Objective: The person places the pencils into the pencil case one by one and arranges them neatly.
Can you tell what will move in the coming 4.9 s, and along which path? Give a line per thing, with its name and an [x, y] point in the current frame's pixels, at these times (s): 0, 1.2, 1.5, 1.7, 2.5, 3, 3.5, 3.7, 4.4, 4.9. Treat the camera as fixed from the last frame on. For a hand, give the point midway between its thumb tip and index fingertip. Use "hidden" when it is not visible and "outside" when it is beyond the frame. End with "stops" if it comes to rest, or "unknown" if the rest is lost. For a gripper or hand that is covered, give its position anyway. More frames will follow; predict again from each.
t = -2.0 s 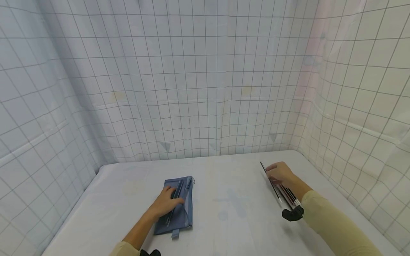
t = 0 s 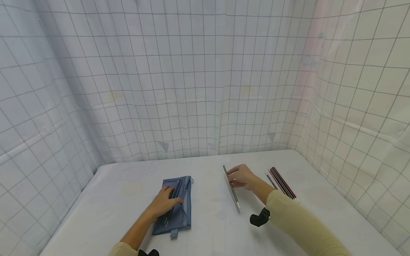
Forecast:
black striped pencil: [231, 188] [200, 201] [195, 200] [192, 201] hidden hidden hidden hidden hidden hidden
right hand: [222, 177] [188, 191] [183, 190] [180, 189] [178, 188] [183, 183] [187, 182] [191, 181] [212, 174] [225, 172]

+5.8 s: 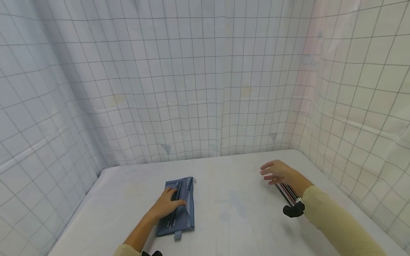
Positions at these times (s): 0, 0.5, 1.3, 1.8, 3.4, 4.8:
dark blue pencil: [283, 193] [283, 193] [283, 192] [283, 192] [250, 184] [206, 200]
right hand: [255, 171] [266, 172] [267, 181] [266, 180] [240, 173] [195, 187]

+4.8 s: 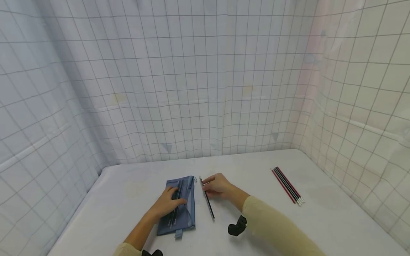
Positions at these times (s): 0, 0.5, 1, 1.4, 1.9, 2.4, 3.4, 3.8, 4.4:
dark blue pencil: [208, 199] [195, 200] [192, 204] hidden hidden hidden hidden hidden hidden
right hand: [196, 186] [185, 189] [180, 189] [177, 190] [182, 187] [187, 183] [209, 176] [221, 174] [238, 169]

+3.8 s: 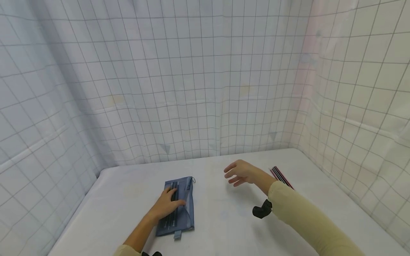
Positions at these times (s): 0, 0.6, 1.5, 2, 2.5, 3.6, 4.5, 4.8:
red pencil: [277, 178] [277, 178] [277, 178] [277, 178] [282, 187] [278, 180] [264, 179] [260, 180]
right hand: [219, 174] [235, 169] [256, 168] [267, 172] [270, 177] [266, 171] [254, 169] [250, 170]

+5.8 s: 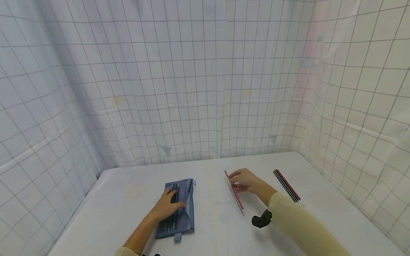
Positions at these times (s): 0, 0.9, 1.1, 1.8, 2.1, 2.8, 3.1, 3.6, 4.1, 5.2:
red pencil: [234, 190] [209, 198] [204, 201] [191, 204] [189, 206] hidden hidden hidden hidden hidden
right hand: [222, 180] [198, 189] [194, 192] [180, 195] [179, 197] [178, 192] [182, 190] [193, 182] [201, 179] [230, 175]

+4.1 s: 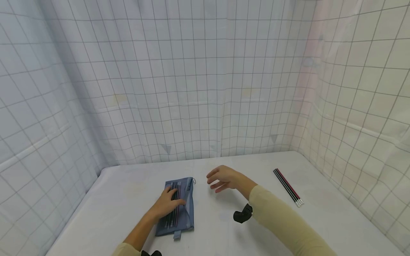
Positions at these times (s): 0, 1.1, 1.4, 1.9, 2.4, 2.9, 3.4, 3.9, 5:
black pencil with white end: [286, 188] [286, 188] [286, 188] [286, 188] [286, 188] [286, 188] [286, 188] [284, 189] [280, 180]
right hand: [201, 178] [230, 174] [239, 172] [252, 170] [264, 170] [273, 174] [273, 178] [272, 181] [269, 173]

